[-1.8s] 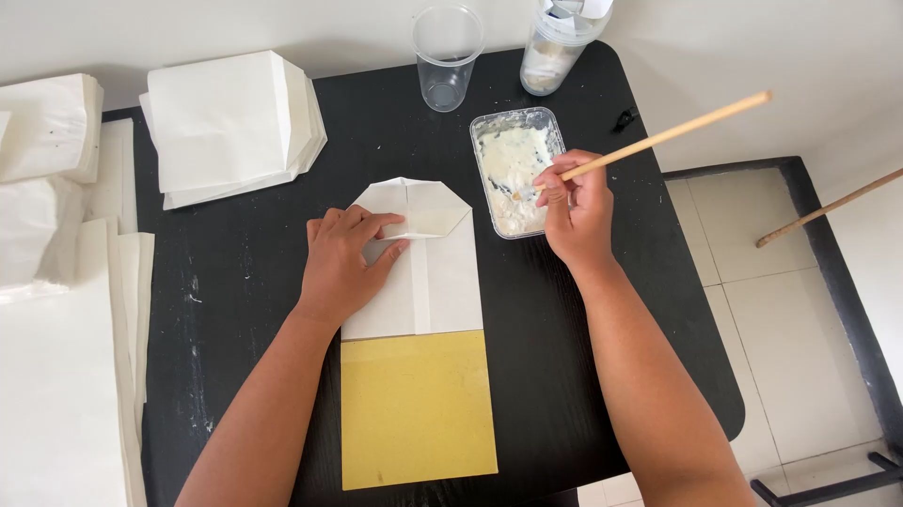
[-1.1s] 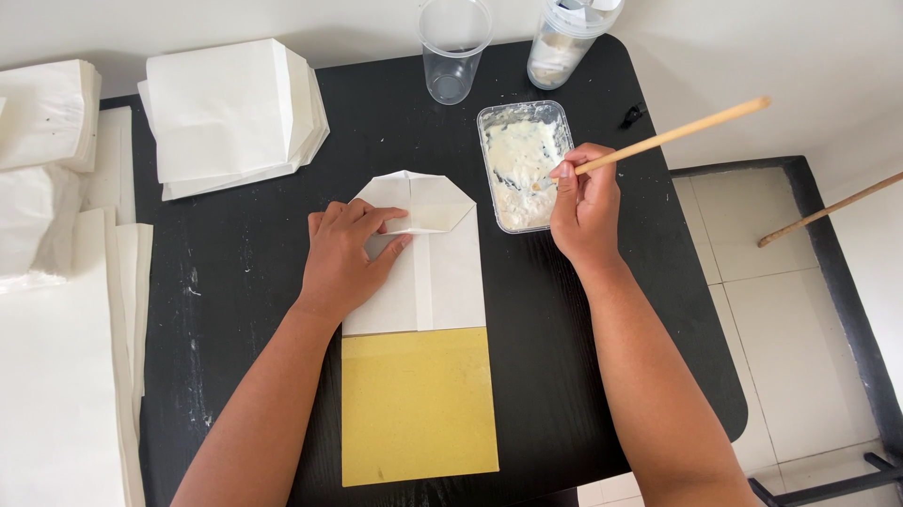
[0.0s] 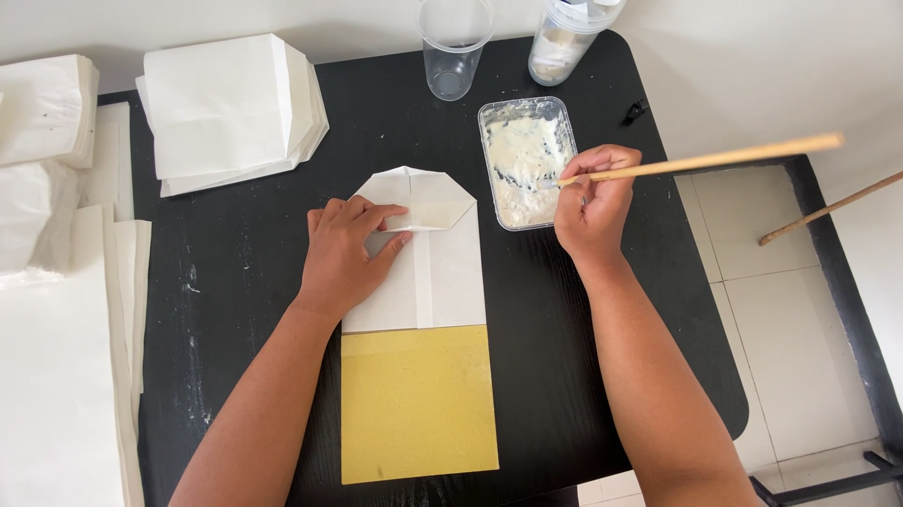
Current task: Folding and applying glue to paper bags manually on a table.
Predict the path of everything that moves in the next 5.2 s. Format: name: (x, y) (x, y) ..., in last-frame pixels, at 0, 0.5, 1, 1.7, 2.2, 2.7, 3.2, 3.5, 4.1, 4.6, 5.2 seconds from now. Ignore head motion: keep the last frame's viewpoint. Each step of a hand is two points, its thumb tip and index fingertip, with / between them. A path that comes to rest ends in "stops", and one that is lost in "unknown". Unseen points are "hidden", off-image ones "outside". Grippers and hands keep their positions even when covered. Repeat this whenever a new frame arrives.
long wooden glue brush: (680, 165) (675, 155) (672, 133) (663, 160) (658, 147) (637, 173) (607, 177) (579, 192) (522, 226) (534, 226) (528, 249)
left hand: (403, 235)/(404, 212) (402, 234)/(403, 212) (404, 234)/(402, 213) (404, 234)/(404, 214) (403, 236)/(402, 215) (415, 243)/(416, 239) (426, 278)/(428, 260) (426, 264)/(397, 233) (435, 275)/(373, 191) stops
right hand: (582, 171)/(591, 161) (580, 172)/(588, 161) (586, 152)/(590, 147) (577, 165)/(573, 154) (568, 162)/(560, 166) (549, 182)/(562, 171) (536, 177)/(542, 170) (479, 210)/(491, 201) (425, 249)/(428, 238) (437, 254)/(438, 240) (435, 259)/(432, 249)

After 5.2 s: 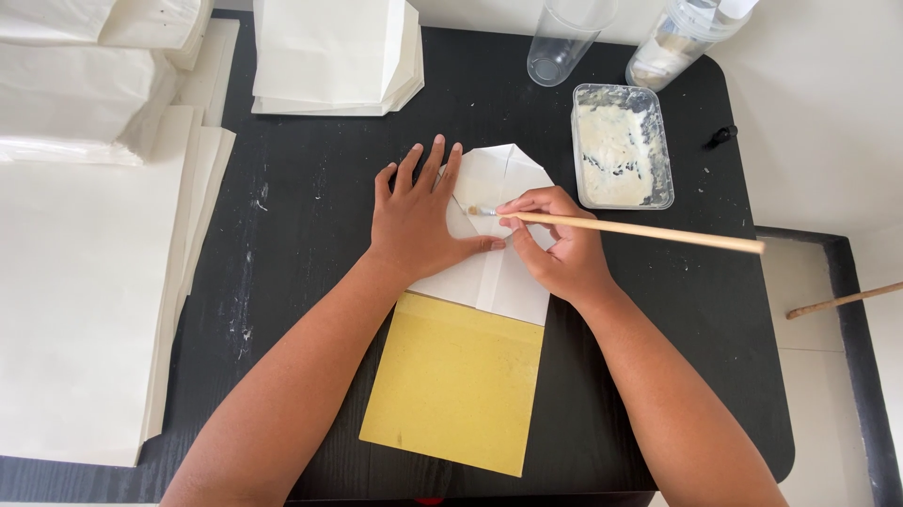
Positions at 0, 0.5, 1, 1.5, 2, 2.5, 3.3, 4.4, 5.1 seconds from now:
long wooden glue brush: (615, 227) (636, 216) (629, 223) (612, 220) (630, 203) (625, 202) (624, 158) (659, 155) (661, 150)
left hand: (504, 242)/(460, 146) (503, 245)/(459, 147) (504, 251)/(459, 147) (505, 250)/(458, 148) (505, 250)/(458, 148) (504, 252)/(459, 147) (494, 264)/(494, 225) stops
right hand: (512, 221)/(514, 210) (526, 223)/(530, 207) (523, 226)/(526, 205) (515, 217)/(519, 193) (524, 221)/(532, 199) (521, 211)/(531, 198) (537, 199)/(553, 194) (563, 179)/(586, 183) (549, 186)/(578, 187)

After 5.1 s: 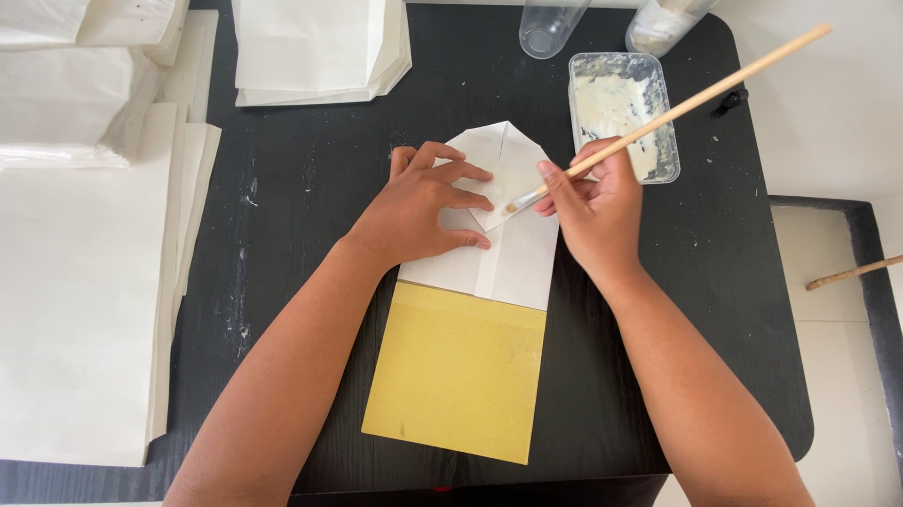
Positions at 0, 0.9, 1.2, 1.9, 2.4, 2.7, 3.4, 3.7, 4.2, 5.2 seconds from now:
long wooden glue brush: (665, 118) (652, 124) (691, 121) (739, 162) (695, 137) (689, 106) (659, 156) (660, 164) stops
left hand: (493, 249)/(492, 208) (492, 249)/(492, 207) (493, 248)/(492, 207) (491, 250)/(492, 208) (490, 246)/(493, 207) (488, 244)/(493, 210) (476, 233)/(495, 190) (457, 206)/(486, 177) (473, 201)/(484, 188) (468, 194)/(450, 190)
right hand: (547, 165)/(577, 165) (536, 171)/(565, 172) (566, 159)/(591, 161) (669, 139)/(637, 134) (669, 135)/(687, 104) (674, 150)/(667, 94) (620, 152)/(607, 132) (558, 196)/(534, 176) (518, 213)/(508, 190) (544, 218)/(518, 193)

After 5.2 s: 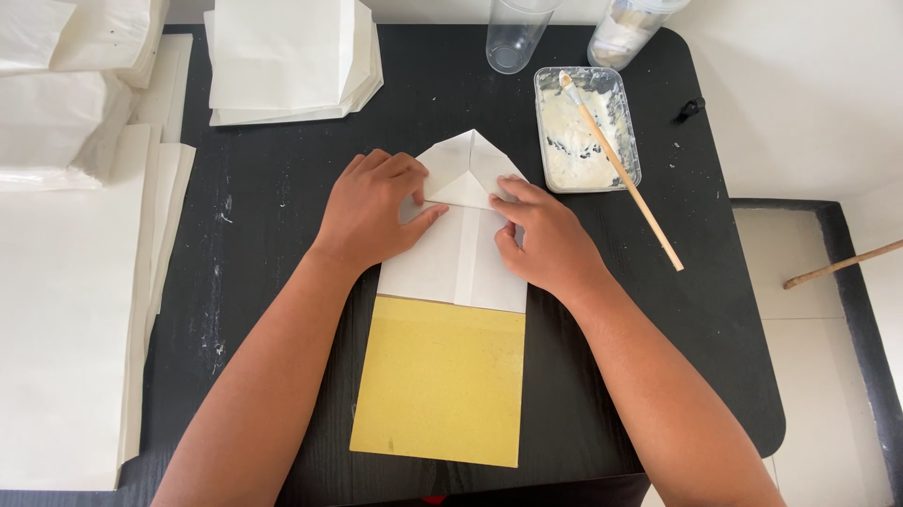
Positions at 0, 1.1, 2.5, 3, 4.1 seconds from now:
left hand: (440, 206)/(423, 202) (447, 204)/(449, 169) (448, 201)/(456, 168) (469, 218)/(466, 166) (494, 238)/(466, 181)
right hand: (516, 227)/(490, 203) (499, 223)/(478, 199) (482, 231)/(470, 192) (490, 222)/(477, 192) (495, 216)/(487, 208)

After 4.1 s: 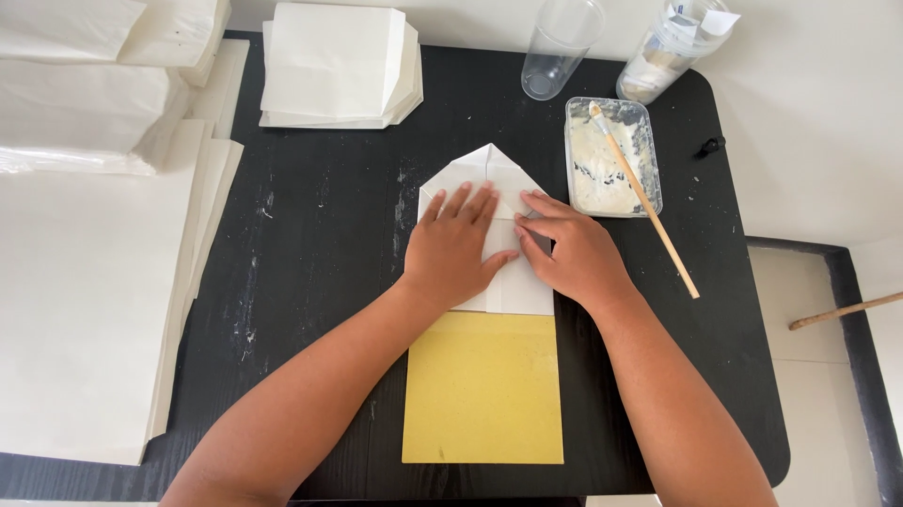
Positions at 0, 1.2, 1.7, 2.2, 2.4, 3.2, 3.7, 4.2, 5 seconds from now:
long wooden glue brush: (645, 200) (645, 200) (645, 200) (645, 200) (644, 185) (709, 192) (764, 150) (803, 154) (803, 138)
left hand: (517, 253)/(493, 197) (525, 277)/(483, 214) (484, 223)/(436, 166) (488, 219)/(439, 167) (491, 218)/(448, 171) (492, 218)/(455, 176) stops
right hand: (520, 233)/(512, 224) (519, 233)/(512, 216) (500, 247)/(496, 206) (592, 205)/(590, 206) (641, 198)/(656, 185) (655, 179)/(656, 161) (638, 165)/(633, 165) (655, 162)/(661, 162) (671, 169)/(679, 161)

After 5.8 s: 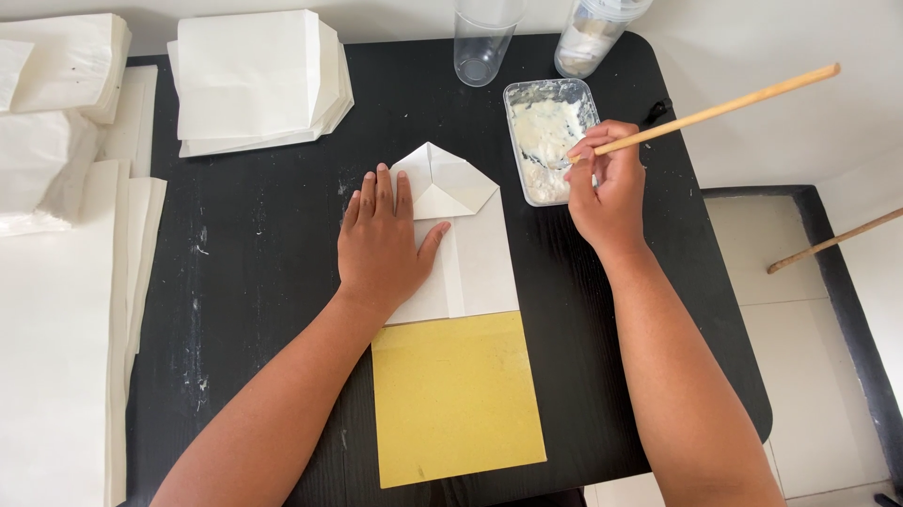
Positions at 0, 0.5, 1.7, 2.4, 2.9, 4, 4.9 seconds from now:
long wooden glue brush: (691, 120) (712, 91) (714, 134) (706, 106) (683, 108) (648, 145) (586, 190)
white paper bag with yellow card insert: (444, 315) (445, 315) (445, 315) (444, 315) (444, 316) (461, 382) (469, 379)
left hand: (447, 224)/(403, 180) (448, 223)/(404, 180) (449, 224)/(404, 181) (449, 223)/(404, 180) (448, 223)/(404, 182) (430, 221)/(420, 224) (522, 296)/(489, 234)
right hand: (587, 146)/(590, 138) (609, 138)/(611, 130) (599, 144)/(606, 140) (600, 153)/(603, 140) (593, 153)/(595, 144) (564, 153)/(570, 152) (475, 205)/(487, 190)

